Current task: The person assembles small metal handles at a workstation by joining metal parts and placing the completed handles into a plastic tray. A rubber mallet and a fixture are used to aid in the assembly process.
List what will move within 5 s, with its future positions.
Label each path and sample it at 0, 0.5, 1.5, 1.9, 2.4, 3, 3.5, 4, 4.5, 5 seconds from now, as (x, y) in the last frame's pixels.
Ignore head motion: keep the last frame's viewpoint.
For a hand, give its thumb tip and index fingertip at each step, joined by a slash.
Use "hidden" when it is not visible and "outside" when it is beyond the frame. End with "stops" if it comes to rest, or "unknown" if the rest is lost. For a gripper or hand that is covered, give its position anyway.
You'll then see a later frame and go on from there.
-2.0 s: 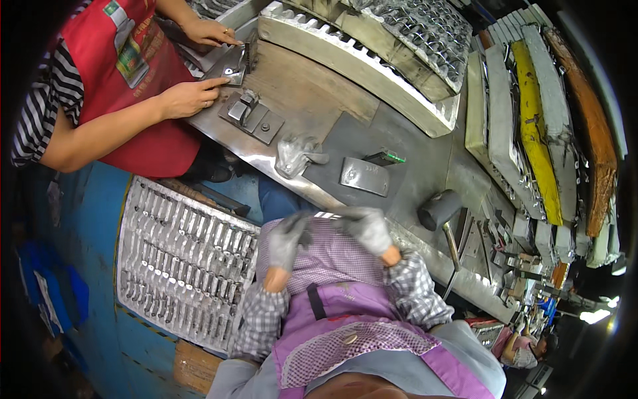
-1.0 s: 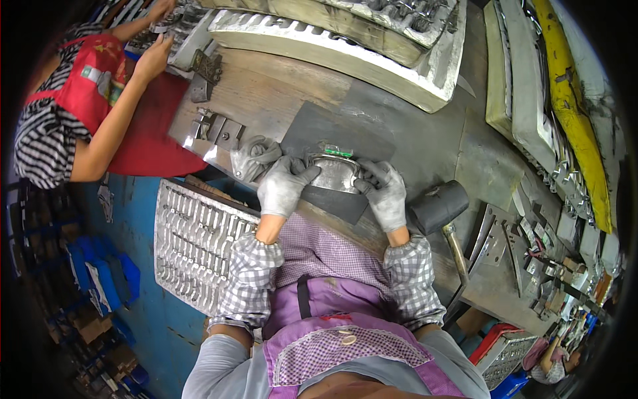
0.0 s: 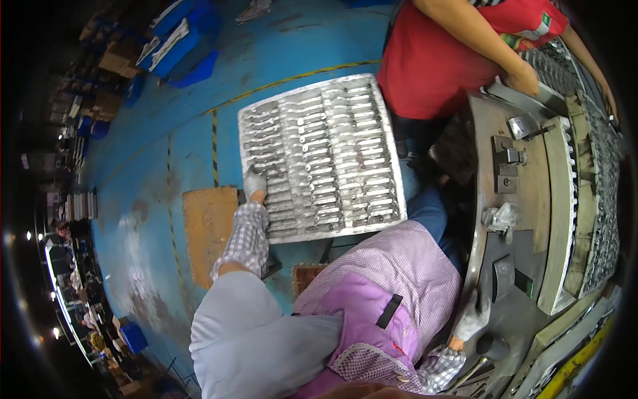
curved chrome handle: hidden (318, 108) (519, 258) (519, 261) (480, 282) (280, 102) hidden hidden hidden hidden
curved chrome handle: hidden hidden hidden hidden hidden hidden (338, 125) (518, 256) stops
left hand: (265, 172)/(254, 166) (310, 116)/(305, 116) (510, 252)/(505, 242) (512, 255)/(504, 244) (498, 270)/(482, 277) (285, 101)/(282, 102) (341, 132)/(343, 130) (504, 241)/(502, 235) (508, 246)/(504, 239) (509, 251)/(503, 240)
right hand: (477, 294)/(483, 287) (492, 293)/(496, 290) (514, 281)/(521, 279) (510, 283)/(522, 280) (490, 295)/(494, 289) (484, 290)/(487, 283) (482, 276)/(486, 269) (514, 269)/(512, 265) (512, 280)/(516, 278) (508, 279)/(517, 277)

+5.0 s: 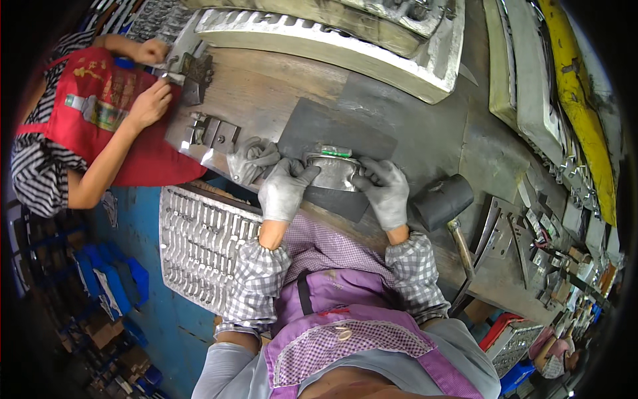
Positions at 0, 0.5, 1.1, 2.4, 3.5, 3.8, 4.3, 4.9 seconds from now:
curved chrome handle: (332, 159) (297, 244) (165, 267) hidden hidden hidden hidden hidden
curved chrome handle: hidden hidden hidden (334, 154) (278, 243) (178, 252) hidden hidden
curved chrome handle: hidden hidden hidden hidden hidden hidden (196, 262) (329, 169)
left hand: (316, 170)/(298, 174) (274, 218)/(295, 227) (168, 265)/(164, 268) (316, 165)/(299, 167) (261, 226)/(272, 223) (180, 246)/(181, 248) (196, 251)/(197, 253) (292, 189)/(290, 182)
right hand: (357, 180)/(363, 165) (326, 238)/(319, 230) (324, 217)/(321, 208) (363, 174)/(365, 167) (319, 246)/(306, 245) (335, 238)/(330, 229) (311, 247)/(298, 242) (338, 189)/(342, 177)

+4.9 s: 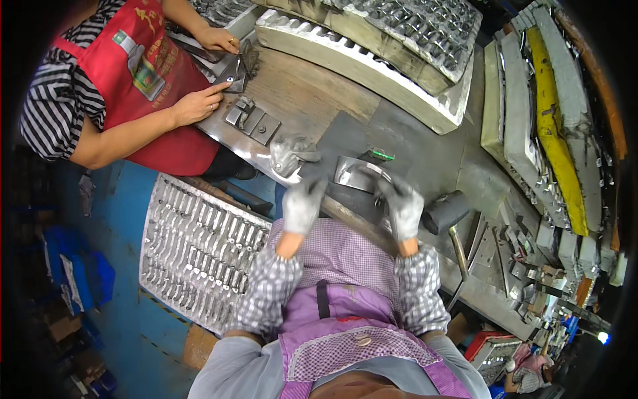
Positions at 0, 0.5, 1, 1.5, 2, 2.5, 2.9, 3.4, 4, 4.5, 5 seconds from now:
curved chrome handle: (367, 169) (366, 157) (369, 160) (355, 220) (160, 271) hidden hidden hidden hidden hidden hidden
curved chrome handle: hidden hidden hidden hidden hidden (194, 253) (335, 197) (368, 159) (366, 164) (368, 161) (340, 234)
left hand: (325, 185)/(320, 180) (340, 164)/(329, 166) (352, 171)/(335, 173) (351, 208)/(354, 210) (163, 269)/(160, 270) (201, 251)/(198, 252) (309, 217)/(316, 212) (350, 165)/(333, 167) (351, 174)/(334, 175) (353, 170)/(334, 173) (326, 218)/(335, 215)
right hand: (374, 186)/(376, 177) (390, 176)/(393, 170) (384, 183)/(392, 170) (375, 220)/(375, 210) (347, 230)/(342, 223) (338, 226)/(335, 220) (346, 210)/(347, 205) (391, 176)/(393, 167) (389, 182)/(391, 177) (387, 183)/(391, 170) (424, 224)/(430, 210)

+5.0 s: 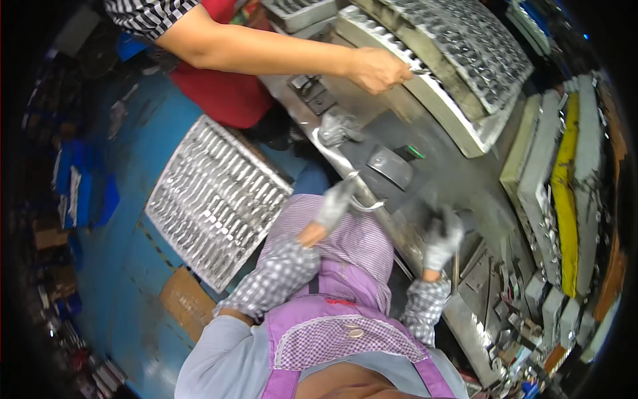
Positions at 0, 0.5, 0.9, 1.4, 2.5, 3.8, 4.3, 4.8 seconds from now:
black rubber mallet: (451, 231) (551, 220) (457, 231) (466, 233) stops
curved chrome handle: (360, 204) (390, 190) (383, 187) (396, 156) (169, 208) hidden hidden hidden
curved chrome handle: hidden (401, 108) (401, 108) (401, 108) (401, 108) (512, 242) (502, 247) (502, 249)
left hand: (353, 185)/(360, 188) (368, 193)/(385, 184) (379, 191)/(378, 186) (383, 156)/(370, 152) (187, 204)/(185, 201) (437, 255)/(443, 251) (436, 296)/(443, 293) (428, 316)/(436, 316)
right hand: (434, 220)/(442, 208) (533, 236)/(511, 216) (464, 247)/(471, 236) (408, 171)/(411, 166) (413, 124)/(414, 119) (510, 256)/(507, 256) (504, 253)/(503, 250) (501, 254)/(502, 251)

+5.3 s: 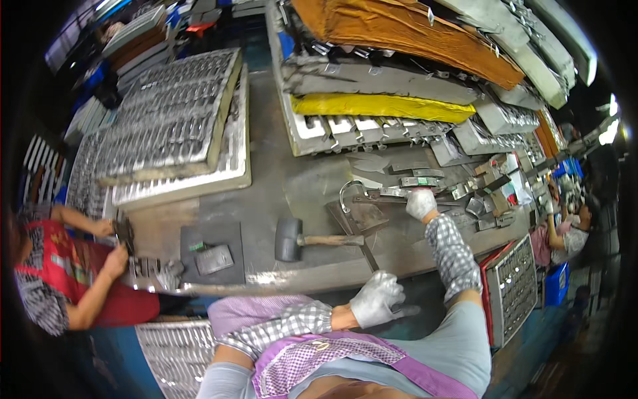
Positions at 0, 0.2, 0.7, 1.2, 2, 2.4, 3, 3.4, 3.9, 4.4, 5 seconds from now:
black rubber mallet: (301, 240) (301, 240) (301, 240) (301, 240) (301, 240) (301, 240) (301, 240) (301, 240) (301, 240) (306, 254) (194, 291)
curved chrome handle: (347, 188) (347, 188) (356, 204) (203, 265) (210, 257) (211, 256) (211, 254) (208, 255) (217, 293) (172, 303) (174, 304)
left hand: (411, 314)/(389, 308) (418, 297)/(392, 290) (369, 317)/(368, 314) (216, 293)/(214, 290) (206, 269)/(201, 275) (207, 269)/(202, 278) (208, 268)/(202, 276) (206, 268)/(201, 277) (214, 302)/(207, 294) (172, 307)/(173, 305) (180, 312)/(183, 309)
right hand: (412, 203)/(410, 202) (414, 187)/(413, 186) (380, 204)/(382, 193) (226, 268)/(226, 262) (230, 261)/(229, 253) (232, 267)/(226, 252) (231, 261)/(228, 251) (226, 267)/(223, 250) (239, 281)/(223, 272) (311, 268)/(314, 257) (201, 315)/(199, 298)

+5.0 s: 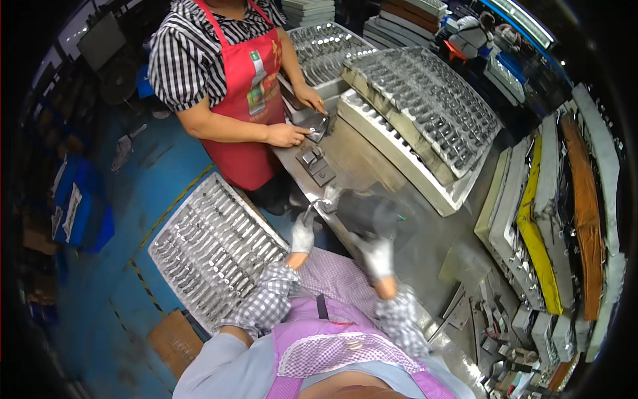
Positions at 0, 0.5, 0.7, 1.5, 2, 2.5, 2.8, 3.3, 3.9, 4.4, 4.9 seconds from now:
black rubber mallet: (370, 221) (444, 274) (444, 274) (444, 274) (444, 274) (444, 274) (444, 274) (444, 275) (377, 218) (402, 184) (427, 234)
curved chrome handle: (314, 203) (374, 248) (386, 213) (386, 213) (385, 210) (386, 255) (380, 257) (316, 199) (318, 208) (310, 210) (316, 209)
left hand: (312, 214)/(314, 214) (366, 246)/(367, 238) (367, 212)/(361, 208) (374, 216)/(361, 215) (370, 215)/(357, 214) (374, 238)/(364, 237) (370, 258)/(370, 248) (315, 204)/(311, 204) (316, 217)/(315, 216) (310, 217)/(310, 215) (319, 218)/(320, 218)
right hand: (357, 241)/(366, 229) (386, 255)/(390, 243) (386, 230)/(389, 226) (395, 230)/(403, 223) (392, 233)/(400, 218) (399, 258)/(397, 253) (404, 267)/(407, 260) (435, 287)/(441, 287) (370, 237)/(367, 242) (389, 203)/(383, 212) (401, 248)/(403, 259)

